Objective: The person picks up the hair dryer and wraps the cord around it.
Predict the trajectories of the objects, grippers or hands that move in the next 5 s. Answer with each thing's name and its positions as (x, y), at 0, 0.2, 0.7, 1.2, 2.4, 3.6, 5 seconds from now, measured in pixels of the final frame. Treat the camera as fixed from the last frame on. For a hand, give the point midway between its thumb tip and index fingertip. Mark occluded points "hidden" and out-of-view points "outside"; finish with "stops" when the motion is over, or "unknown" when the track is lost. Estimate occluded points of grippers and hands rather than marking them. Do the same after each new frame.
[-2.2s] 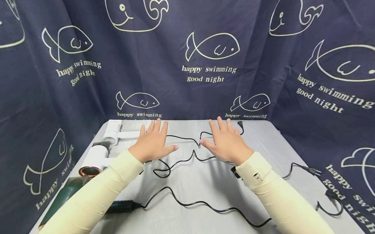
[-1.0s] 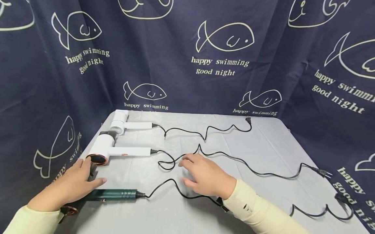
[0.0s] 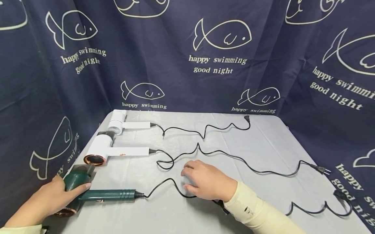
dark green hair dryer with black cord: (86, 195) (90, 195) (85, 197) (100, 171) (167, 116) (164, 107) (170, 121)
left hand: (73, 184) (78, 192) (72, 195) (86, 160) (155, 112) (150, 100) (160, 110)
right hand: (187, 181) (187, 182) (185, 180) (191, 160) (216, 118) (210, 129) (228, 121)

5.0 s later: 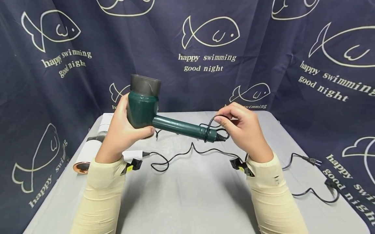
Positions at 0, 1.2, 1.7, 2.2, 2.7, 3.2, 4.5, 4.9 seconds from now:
dark green hair dryer with black cord: (159, 122) (151, 112) (148, 110) (153, 114) (158, 119) (157, 123) (151, 116) (150, 112)
left hand: (150, 111) (138, 104) (135, 102) (140, 102) (147, 105) (148, 108) (141, 105) (138, 101)
right hand: (220, 119) (202, 130) (202, 135) (208, 134) (211, 131) (210, 130) (204, 128) (200, 127)

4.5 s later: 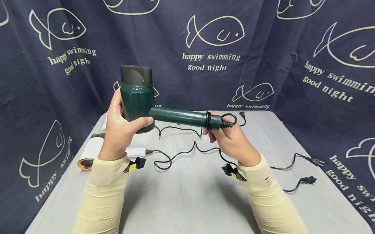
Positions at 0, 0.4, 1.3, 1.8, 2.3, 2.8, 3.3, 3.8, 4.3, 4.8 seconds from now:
dark green hair dryer with black cord: (156, 114) (155, 110) (151, 105) (160, 115) (165, 121) (162, 125) (162, 126) (160, 121) (159, 114) (158, 111)
left hand: (147, 103) (144, 99) (138, 95) (149, 100) (155, 106) (154, 109) (153, 110) (151, 107) (148, 103) (146, 100)

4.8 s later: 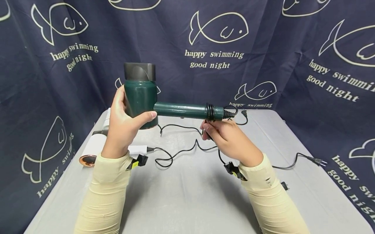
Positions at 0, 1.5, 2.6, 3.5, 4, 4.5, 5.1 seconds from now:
dark green hair dryer with black cord: (160, 109) (162, 109) (166, 119) (167, 122) (164, 123) (163, 123) (156, 111)
left hand: (149, 98) (151, 97) (157, 104) (159, 106) (155, 106) (155, 107) (145, 99)
right hand: (206, 130) (215, 130) (211, 133) (211, 135) (216, 130) (217, 130) (209, 129)

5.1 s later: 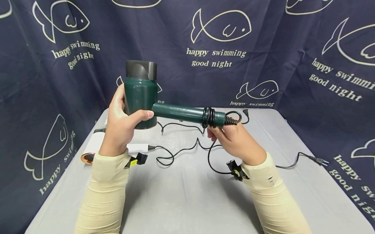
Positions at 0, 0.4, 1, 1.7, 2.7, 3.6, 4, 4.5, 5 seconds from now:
dark green hair dryer with black cord: (159, 110) (155, 104) (155, 100) (162, 109) (168, 124) (163, 127) (161, 122) (157, 109) (157, 103)
left hand: (148, 97) (142, 93) (141, 90) (150, 95) (159, 106) (155, 108) (153, 105) (147, 97) (144, 92)
right hand: (211, 128) (203, 130) (200, 139) (208, 134) (212, 132) (213, 140) (211, 134) (205, 130) (199, 143)

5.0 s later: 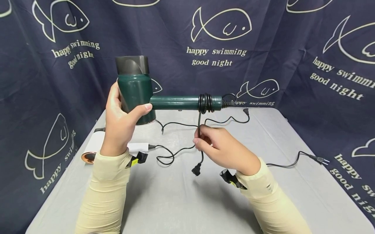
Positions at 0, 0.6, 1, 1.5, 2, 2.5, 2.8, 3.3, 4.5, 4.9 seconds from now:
dark green hair dryer with black cord: (156, 103) (159, 102) (165, 110) (169, 118) (169, 122) (164, 124) (163, 122) (159, 111) (160, 102) (166, 107)
left hand: (144, 91) (146, 89) (152, 95) (159, 101) (159, 105) (155, 105) (152, 104) (146, 96) (146, 90) (152, 94)
right hand: (199, 142) (202, 143) (209, 132) (212, 127) (215, 127) (218, 130) (214, 133) (206, 130) (201, 142) (208, 128)

